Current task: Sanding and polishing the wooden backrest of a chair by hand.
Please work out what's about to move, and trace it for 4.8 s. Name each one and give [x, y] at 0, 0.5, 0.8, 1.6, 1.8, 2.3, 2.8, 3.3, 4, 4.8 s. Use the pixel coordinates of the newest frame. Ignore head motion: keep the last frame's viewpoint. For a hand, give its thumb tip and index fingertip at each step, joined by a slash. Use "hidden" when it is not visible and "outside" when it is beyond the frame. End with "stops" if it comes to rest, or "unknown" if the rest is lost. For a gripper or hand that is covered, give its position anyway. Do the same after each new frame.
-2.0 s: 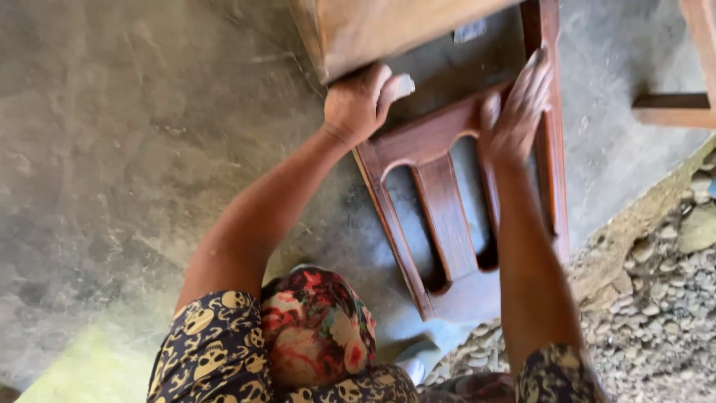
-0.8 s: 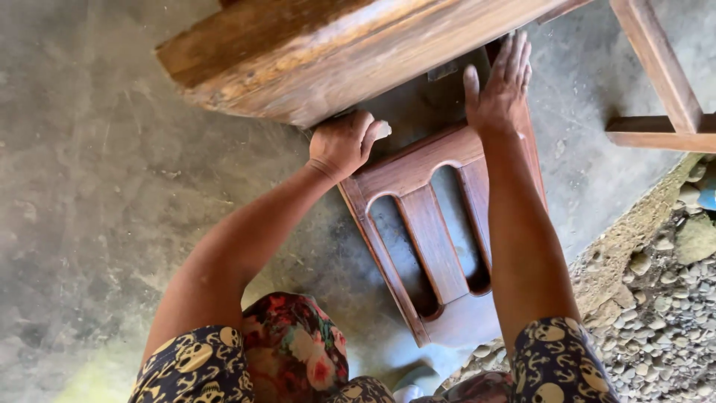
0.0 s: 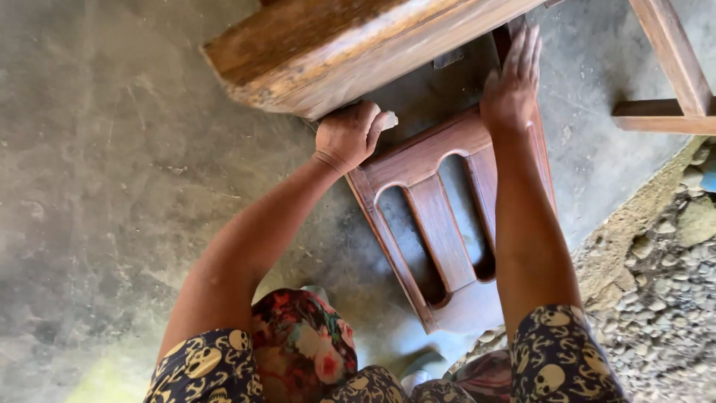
light grey sandpaper piece: [388, 120] [387, 126] [390, 120] [387, 118] [384, 113] [380, 113] [380, 116] [375, 114] [378, 112] [375, 108]
worn beige sandpaper piece: [519, 27] [473, 97] [447, 135] [461, 115] [465, 109] hidden hidden hidden [484, 88] [480, 101]
left hand: [381, 114]/[369, 117] [387, 123]/[369, 128] [389, 122]/[371, 127] [379, 113]/[367, 113] [372, 110]/[365, 104] [372, 111]/[362, 105] [371, 112]/[362, 105] [366, 112]/[356, 105] [368, 105]/[359, 98] [365, 103]/[356, 101]
right hand: [499, 79]/[522, 36] [484, 100]/[514, 68] [416, 170]/[441, 132] [379, 201]/[394, 168] [425, 151]/[448, 133] [456, 116]/[461, 106] [416, 144]/[410, 129] [346, 211]/[351, 172] [449, 116]/[480, 89] [440, 135]/[468, 104]

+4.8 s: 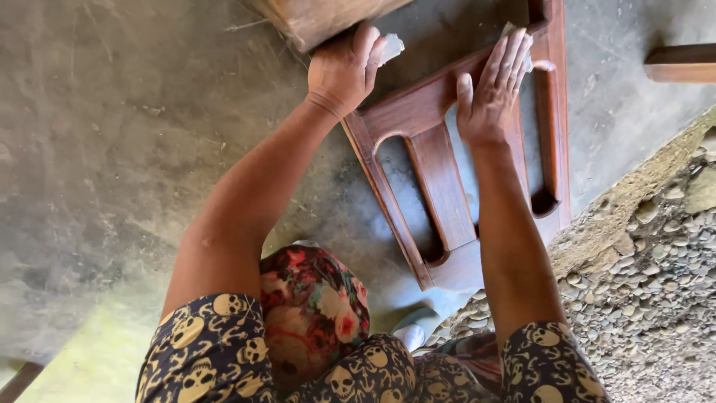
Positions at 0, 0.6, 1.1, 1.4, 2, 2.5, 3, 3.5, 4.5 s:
light grey sandpaper piece: [390, 48] [386, 44] [391, 47] [389, 46] [384, 52] [379, 45] [381, 46] [383, 46] [375, 47]
worn beige sandpaper piece: [516, 43] [521, 81] [524, 111] [526, 126] [524, 126] [519, 114] [513, 129] [519, 148] [416, 139]
left hand: [379, 42]/[368, 39] [377, 38]/[367, 36] [381, 41]/[373, 37] [378, 42]/[371, 38] [372, 41]/[366, 29] [367, 41]/[360, 33] [371, 41]/[362, 28] [372, 42]/[366, 29] [362, 46]/[360, 25]
right hand: [464, 85]/[501, 46] [469, 153]/[507, 125] [480, 168]/[513, 146] [480, 138]/[523, 122] [469, 142]/[515, 122] [466, 146]/[501, 115] [461, 163]/[487, 121] [493, 167]/[509, 140] [393, 187]/[409, 147]

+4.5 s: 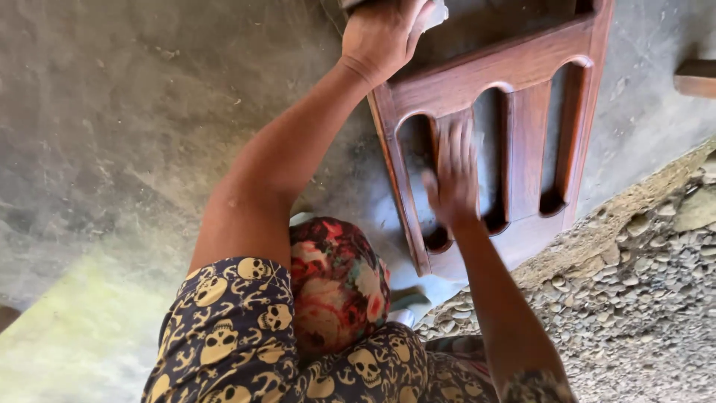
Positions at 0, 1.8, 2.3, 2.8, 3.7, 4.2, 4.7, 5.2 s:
light grey sandpaper piece: [436, 12] hidden hidden [443, 25] [267, 111] [267, 123] [271, 129] [267, 123]
worn beige sandpaper piece: [459, 122] [476, 193] [385, 104] [398, 96] hidden hidden [411, 126] [404, 187]
right hand: [425, 169]/[448, 129] [470, 205]/[470, 192] [352, 144]/[378, 108] [373, 140]/[386, 100] [408, 43]/outside [398, 118]/[399, 75] [401, 169]/[399, 141] [394, 214]/[390, 184]

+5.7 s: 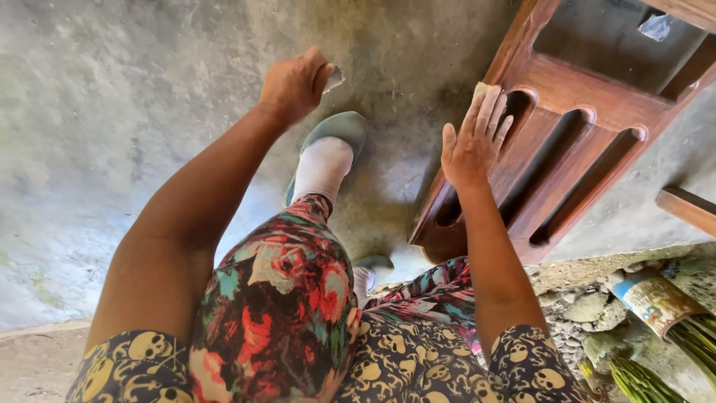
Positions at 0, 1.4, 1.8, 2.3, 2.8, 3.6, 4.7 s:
light grey sandpaper piece: [333, 77] [327, 80] [337, 89] [328, 82] [332, 78] [338, 79] [326, 91]
worn beige sandpaper piece: [486, 95] [537, 36] [526, 45] [501, 92] [478, 134] [459, 162] [440, 150]
left hand: [328, 66]/[313, 71] [322, 69]/[306, 76] [330, 74]/[317, 77] [323, 75]/[308, 77] [326, 67]/[312, 72] [333, 66]/[317, 71] [320, 80]/[304, 85]
right hand: [446, 118]/[483, 88] [482, 75]/[526, 48] [471, 75]/[517, 53] [457, 102]/[501, 80] [434, 148]/[476, 128] [421, 180]/[458, 155] [437, 191]/[432, 172]

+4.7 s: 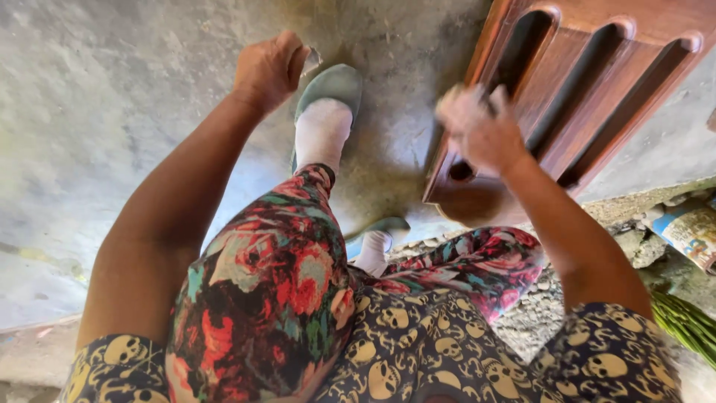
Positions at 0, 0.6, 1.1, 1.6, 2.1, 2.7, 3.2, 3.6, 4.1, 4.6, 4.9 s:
light grey sandpaper piece: [311, 59] [316, 61] [312, 55] [315, 56] [334, 59] [488, 60] [536, 18] outside outside outside outside
worn beige sandpaper piece: [453, 104] [490, 4] outside [633, 18] [520, 129] [538, 106] [508, 193] [519, 185] [574, 157] [577, 155] [642, 51]
left hand: [303, 48]/[287, 57] [308, 50]/[294, 56] [302, 47]/[290, 52] [309, 50]/[295, 54] [328, 50]/[313, 49] [484, 42]/[479, 38] unknown
right hand: [453, 151]/[446, 131] [438, 55]/[480, 14] [468, 24]/outside [553, 18]/outside [475, 142]/[512, 110] [484, 124]/[529, 97] [471, 183]/[504, 182] [484, 185]/[519, 182] [534, 152]/[569, 151] [540, 141]/[577, 141] [577, 62]/[629, 50]

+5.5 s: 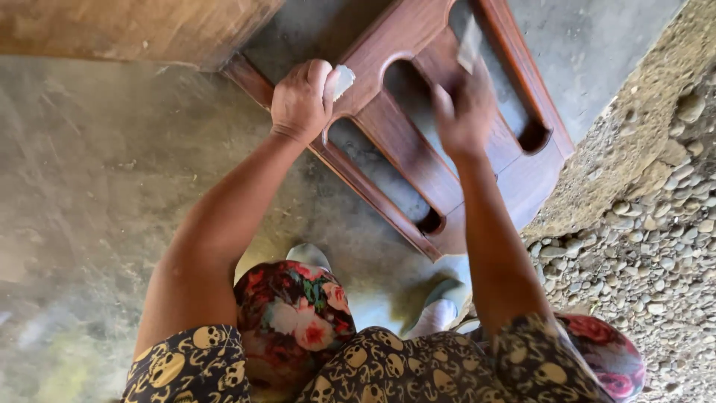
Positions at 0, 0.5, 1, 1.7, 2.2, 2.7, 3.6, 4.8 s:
worn beige sandpaper piece: [470, 46] [453, 13] [493, 27] [541, 45] hidden hidden hidden [527, 60]
right hand: [436, 89]/[469, 51] [432, 39]/[448, 21] [504, 89]/[536, 61] [490, 58]/[537, 39] [518, 104]/[541, 81] outside outside [481, 89]/[518, 53]

